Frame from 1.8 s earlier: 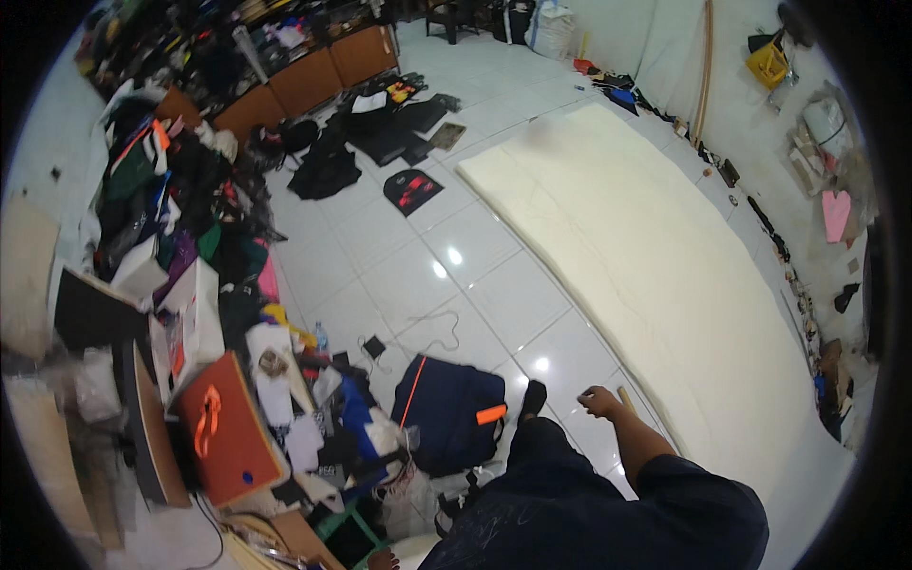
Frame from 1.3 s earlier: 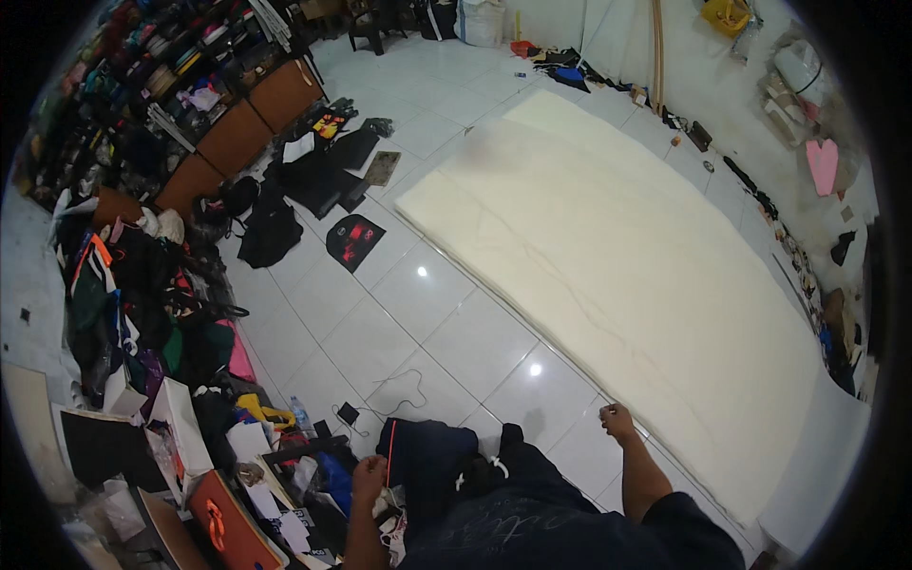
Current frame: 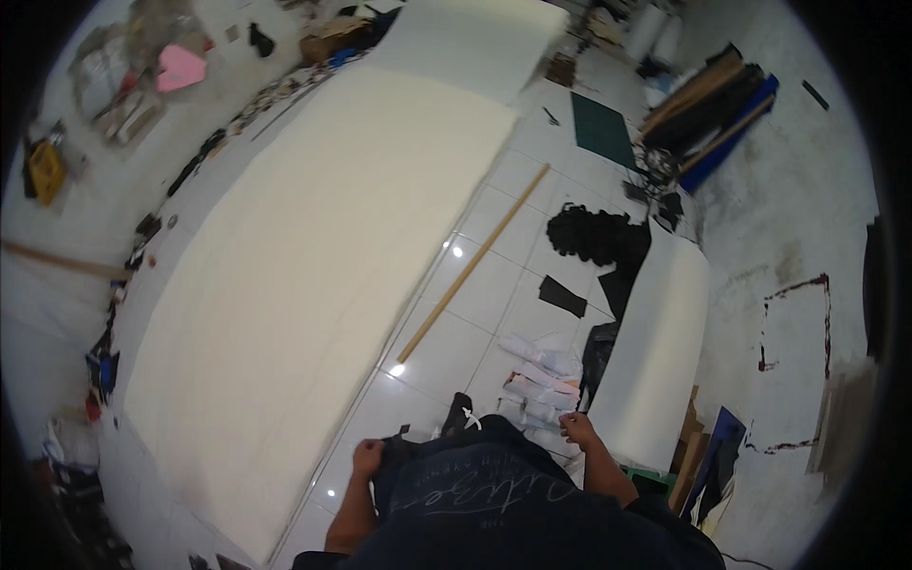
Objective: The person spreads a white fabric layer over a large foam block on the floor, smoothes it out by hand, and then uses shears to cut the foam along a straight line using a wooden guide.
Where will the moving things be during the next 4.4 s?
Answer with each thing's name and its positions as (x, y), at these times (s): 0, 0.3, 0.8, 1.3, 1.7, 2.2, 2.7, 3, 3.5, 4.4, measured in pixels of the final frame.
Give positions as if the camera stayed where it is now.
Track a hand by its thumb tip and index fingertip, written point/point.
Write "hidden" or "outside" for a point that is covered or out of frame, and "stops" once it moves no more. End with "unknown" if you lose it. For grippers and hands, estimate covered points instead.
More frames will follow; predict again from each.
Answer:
left hand: (379, 442)/(374, 443) (355, 371)/(351, 374) (444, 220)/(434, 226) (493, 169)/(485, 175) (515, 138)/(512, 146) (551, 83)/(547, 87) (587, 83)/(588, 90) (578, 87)/(580, 94) (553, 128)/(552, 138) (568, 322)/(569, 324)
right hand: (559, 416)/(560, 421) (572, 372)/(572, 376) (622, 335)/(620, 341) (640, 227)/(638, 231) (613, 114)/(615, 116) (582, 80)/(578, 82) (581, 65)/(581, 67) (566, 67)/(565, 69) (522, 81)/(520, 83) (411, 229)/(408, 225)

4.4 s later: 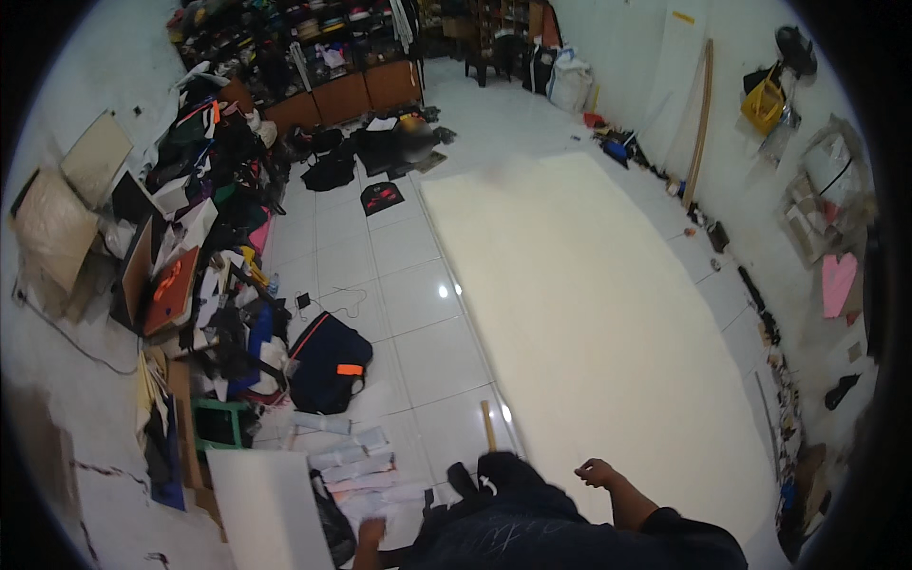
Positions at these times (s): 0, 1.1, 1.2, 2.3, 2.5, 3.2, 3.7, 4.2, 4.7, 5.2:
left hand: (386, 524)/(384, 525) (311, 205)/(312, 208) (315, 188)/(317, 192) (385, 107)/(385, 111) (399, 125)/(398, 129) (483, 90)/(482, 93) (511, 93)/(514, 97) (515, 80)/(515, 81) (516, 123)/(516, 124) (509, 152)/(509, 158)
right hand: (575, 472)/(583, 473) (462, 234)/(467, 243) (465, 237)/(470, 246) (472, 139)/(472, 145) (474, 133)/(475, 140) (508, 104)/(509, 110) (489, 92)/(487, 99) (488, 77)/(485, 80) (495, 119)/(492, 123) (491, 127)/(490, 132)

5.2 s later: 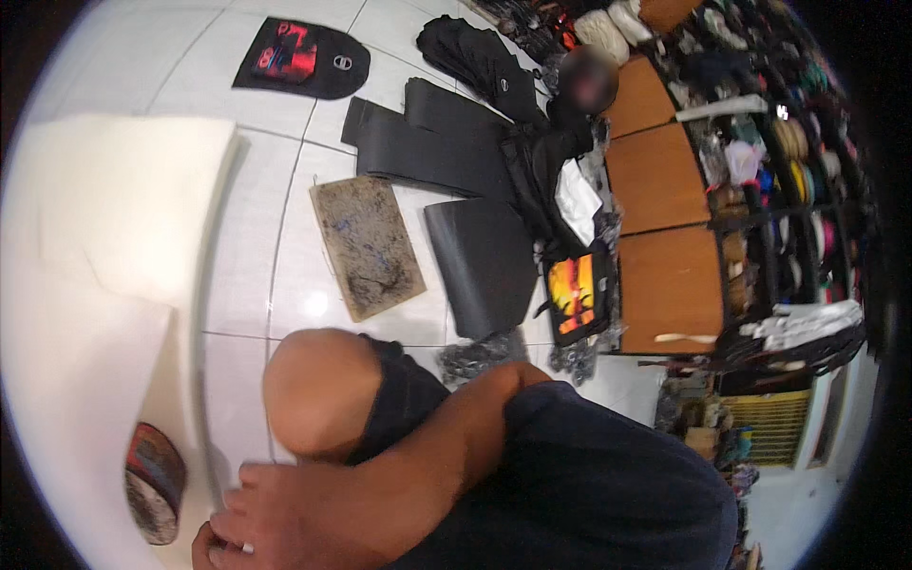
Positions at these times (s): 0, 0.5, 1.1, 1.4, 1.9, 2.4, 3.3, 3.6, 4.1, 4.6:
left hand: (233, 541)/(227, 524) (228, 566)/(226, 568) outside unknown
right hand: outside outside/(178, 564) (144, 383)/(86, 372) (55, 320)/(40, 305) unknown

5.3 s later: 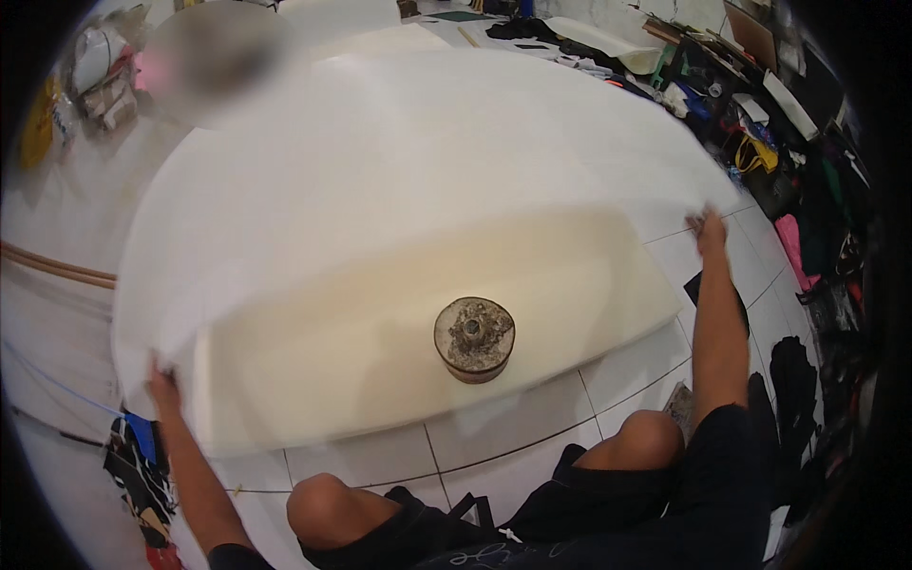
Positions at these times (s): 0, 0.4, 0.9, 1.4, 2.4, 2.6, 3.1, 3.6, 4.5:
thin white fabric sheet: (406, 157) (410, 232) (405, 236) (412, 239) (449, 227) (428, 241) (413, 240) (402, 237) (424, 273)
round red can weight: (475, 339) (475, 339) (475, 339) (475, 339) (475, 339) (475, 339) (475, 339) (475, 339) (482, 362)
left hand: (188, 360)/(177, 350) (255, 418)/(258, 417) (272, 427)/(272, 424) (294, 422)/(293, 418) (271, 370)/(269, 364) (319, 408)/(318, 406) (300, 415)/(306, 411) (258, 385)/(241, 380) (328, 396)/(327, 403)
right hand: (719, 198)/(715, 198) (700, 287)/(696, 289) (698, 308)/(694, 308) (648, 316)/(640, 322) (691, 252)/(691, 255) (680, 293)/(680, 298) (672, 311)/(671, 317) (674, 302)/(670, 311) (479, 343)/(475, 316)

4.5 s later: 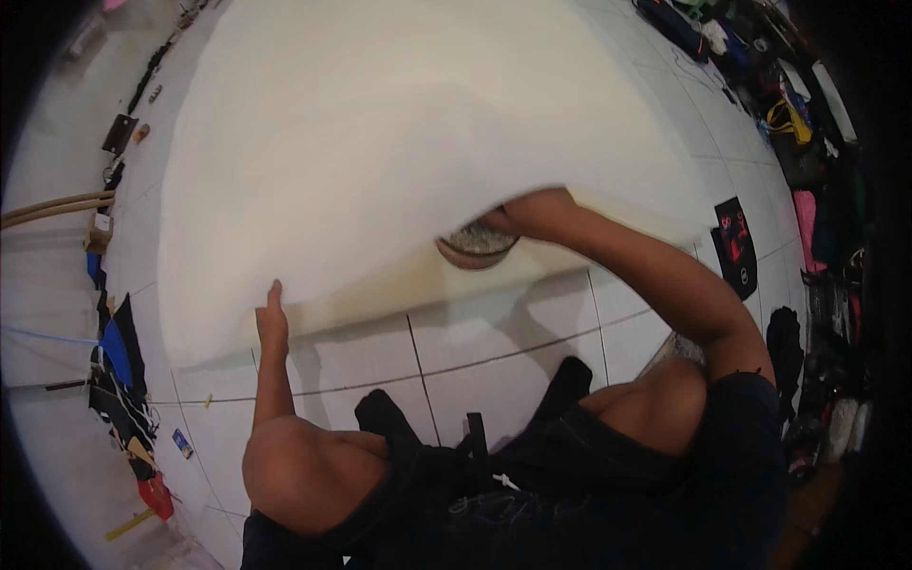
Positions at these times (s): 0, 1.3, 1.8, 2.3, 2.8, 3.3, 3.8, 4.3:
thin white fabric sheet: (399, 128) (450, 120) (503, 82) (565, 7) (485, 103) (479, 104) (492, 108) (479, 153)
round red can weight: (477, 239) (520, 363) stops
left hand: (277, 283)/(277, 291) (263, 296)/(272, 291) (220, 217)/(235, 212) (117, 151)/(118, 146) (243, 301)/(252, 301) (239, 311)/(247, 312) stops
right hand: (471, 214)/(467, 178) (585, 262)/(596, 279) (672, 205)/(670, 219) (758, 123)/(750, 126) (658, 231)/(656, 240) (652, 240)/(650, 251) (679, 229)/(676, 246) (673, 232)/(687, 222)

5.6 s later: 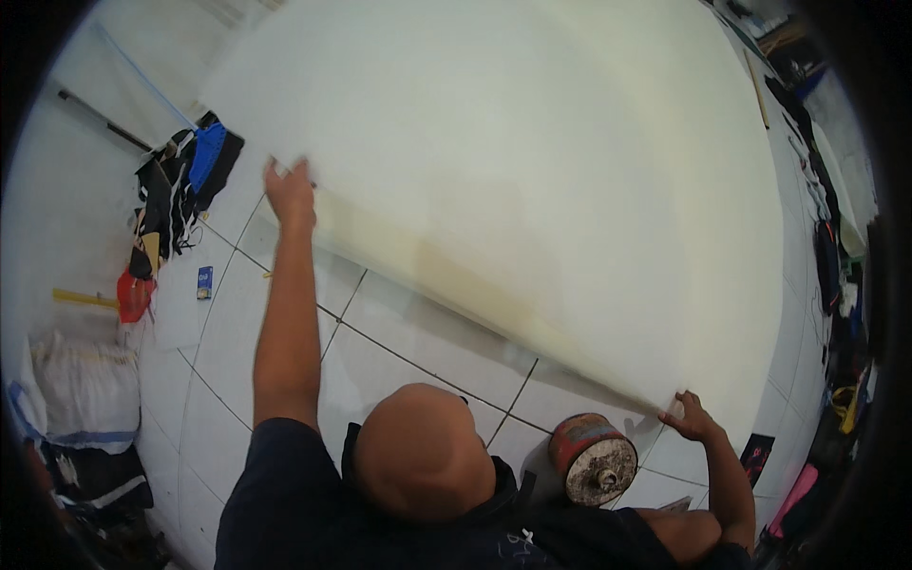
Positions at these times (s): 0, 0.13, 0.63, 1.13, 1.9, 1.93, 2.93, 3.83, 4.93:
thin white fabric sheet: (527, 164) (529, 170) (548, 182) (557, 173) (569, 197) (566, 196) (662, 199) (636, 178) (636, 178)
round red can weight: (594, 460) (594, 460) (594, 460) (594, 460) (594, 460) (594, 460) (594, 460) (587, 456) (681, 341)
left hand: (307, 157)/(280, 151) (315, 202)/(314, 204) (322, 223)/(323, 232) (347, 214)/(310, 225) (416, 229)/(390, 199) (437, 239)/(417, 203) (478, 287)/(480, 248) (500, 296)/(497, 254) (487, 309)/(485, 270)
right hand: (662, 420)/(683, 396) (659, 415)/(680, 394) (663, 413)/(682, 396) (665, 415)/(687, 398) (656, 417)/(678, 393) (654, 415)/(676, 391) (727, 410)/(744, 421) (586, 485)/(592, 465) (678, 348)/(688, 334)

